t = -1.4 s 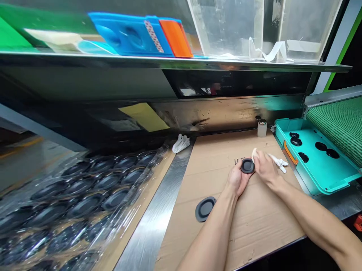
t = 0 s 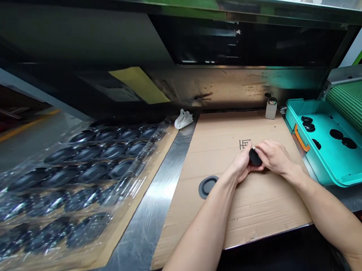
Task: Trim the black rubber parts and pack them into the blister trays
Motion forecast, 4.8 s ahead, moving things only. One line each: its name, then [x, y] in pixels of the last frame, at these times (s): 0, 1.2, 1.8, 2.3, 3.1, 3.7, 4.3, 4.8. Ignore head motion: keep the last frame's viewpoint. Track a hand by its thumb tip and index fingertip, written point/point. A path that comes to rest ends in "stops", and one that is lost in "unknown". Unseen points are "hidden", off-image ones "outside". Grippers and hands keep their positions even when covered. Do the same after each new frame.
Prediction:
black round rubber part: [255, 157] [255, 161] [253, 152] [252, 150] [252, 151] [256, 156] stops
white-wrapped trimming knife: hidden hidden [276, 94] [273, 97] [253, 142] hidden hidden hidden
left hand: [252, 143]/[262, 153] [258, 145]/[264, 159] [248, 138]/[256, 143] [242, 134]/[252, 141] [247, 139]/[259, 147] [252, 141]/[261, 157] [253, 142]/[260, 156] [254, 143]/[261, 157]
right hand: [257, 150]/[256, 152] [261, 154]/[263, 159] [278, 93]/[279, 95] [277, 99]/[276, 101] [257, 145]/[254, 147] [258, 148]/[259, 151] stops

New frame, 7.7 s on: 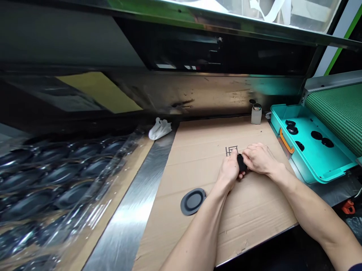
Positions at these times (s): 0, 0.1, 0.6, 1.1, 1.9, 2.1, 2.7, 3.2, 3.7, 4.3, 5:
black round rubber part: [242, 163] [241, 160] [238, 160] [227, 153] [233, 154] [238, 153] [231, 151] [222, 149] [224, 149] [206, 141] [212, 152]
cream wiping pad: hidden hidden hidden [253, 155] [239, 150] [248, 143] [251, 148] [244, 152] [245, 152] [249, 151] [250, 153]
left hand: [237, 148]/[245, 162] [235, 147]/[244, 161] [232, 147]/[242, 157] [220, 150]/[234, 146] [232, 148]/[242, 144] [231, 149]/[240, 145] [223, 146]/[232, 142] [213, 145]/[231, 143] [216, 145]/[233, 142] [220, 139]/[212, 133] [223, 156]/[207, 139]
right hand: [243, 155]/[245, 158] [242, 153]/[243, 155] [242, 154]/[243, 156] [257, 147]/[259, 140] [237, 156]/[235, 149] [242, 153]/[241, 147] [248, 153]/[248, 150] [243, 159]/[244, 155] stops

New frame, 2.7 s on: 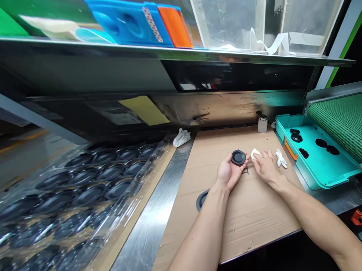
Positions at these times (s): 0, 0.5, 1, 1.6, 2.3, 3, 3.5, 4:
black round rubber part: [238, 157] [231, 156] [232, 156] [217, 149] [222, 158] [221, 154] stops
black round rubber part: [304, 154] [304, 154] [304, 154] [304, 154] [304, 154] [304, 154] [308, 155] [271, 152]
cream wiping pad: [255, 154] [247, 158] [249, 158] [257, 157] [259, 159] [264, 158] hidden hidden
left hand: [232, 154]/[239, 150] [223, 152]/[238, 150] [225, 152]/[240, 150] [229, 147]/[222, 141] [232, 161]/[218, 147] [239, 138]/[231, 131] [307, 162]/[307, 157] [266, 146]/[273, 142]
right hand: [253, 159]/[253, 157] [249, 165]/[250, 162] stops

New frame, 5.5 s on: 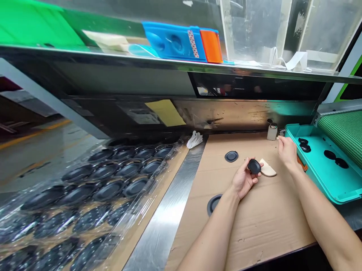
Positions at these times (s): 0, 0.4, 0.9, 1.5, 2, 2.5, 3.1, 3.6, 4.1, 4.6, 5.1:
black round rubber part: [254, 166] [255, 169] [254, 166] [251, 170] [254, 175] [257, 178] [248, 170] [243, 164] [252, 160] [245, 164] [260, 166]
cream wiping pad: [268, 169] [268, 169] [268, 169] [268, 169] [268, 169] [268, 169] [268, 169] [263, 160] [249, 167] [254, 164] [258, 160]
white-wrapped trimming knife: [278, 138] [275, 124] [273, 124] [257, 162] [255, 168] [264, 165] [274, 162] [290, 169] stops
left hand: [250, 158]/[255, 159] [253, 158]/[256, 162] [249, 158]/[255, 159] [246, 162]/[258, 166] [249, 163]/[262, 170] [253, 162]/[262, 174] [244, 164]/[257, 166] [236, 156]/[249, 155] [243, 159]/[254, 155] [241, 160]/[249, 158] [269, 174]/[249, 149]
right hand: [279, 139]/[277, 136] [276, 124]/[274, 124] [275, 125]/[274, 124] [259, 164]/[256, 165] [257, 168]/[255, 170] [259, 169]/[258, 171] [271, 163]/[270, 163] [262, 162]/[262, 154] [249, 168]/[247, 160] [252, 171]/[249, 164] [260, 170]/[258, 165]

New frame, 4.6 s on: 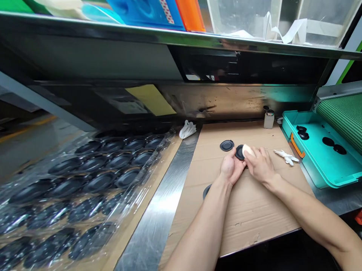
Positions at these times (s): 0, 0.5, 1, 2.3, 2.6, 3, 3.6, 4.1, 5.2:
black round rubber part: [240, 153] [255, 153] [250, 151] [247, 154] [249, 155] [249, 156] [213, 193] [213, 193] hidden
cream wiping pad: [248, 151] [252, 147] [255, 143] [258, 155] [264, 160] [264, 147] [260, 154] stops
left hand: [236, 148]/[244, 147] [265, 161]/[243, 136] [257, 155]/[241, 138] [241, 151]/[250, 147] [243, 151]/[252, 149] [243, 152]/[252, 151] [222, 181]/[212, 182] [225, 199]/[215, 184] [257, 156]/[253, 143]
right hand: [248, 160]/[245, 152] [256, 158]/[254, 154] [255, 152]/[256, 143] [254, 156]/[250, 152] [259, 159]/[253, 158] [263, 149]/[258, 146] [259, 152]/[256, 152] [259, 152]/[255, 151] [256, 154]/[254, 155]

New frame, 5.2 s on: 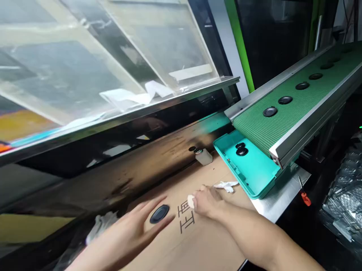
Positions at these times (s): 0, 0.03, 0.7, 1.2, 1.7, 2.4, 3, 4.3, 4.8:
black round rubber part: [270, 111] [270, 111] [255, 116] [165, 214] [153, 222] [165, 222] [181, 225] [184, 228] [184, 226]
cream wiping pad: [191, 201] [191, 201] hidden hidden [187, 208] [181, 208] stops
white-wrapped trimming knife: [226, 184] [226, 184] [226, 184] [226, 184] [226, 184] [176, 216] hidden hidden hidden
left hand: [172, 215]/[171, 198] [185, 198]/[183, 184] [257, 114]/[251, 115] [153, 212]/[168, 198] [139, 223]/[150, 213] [152, 218]/[169, 211] [169, 211]/[188, 214] [172, 209]/[192, 218] [173, 210]/[192, 223]

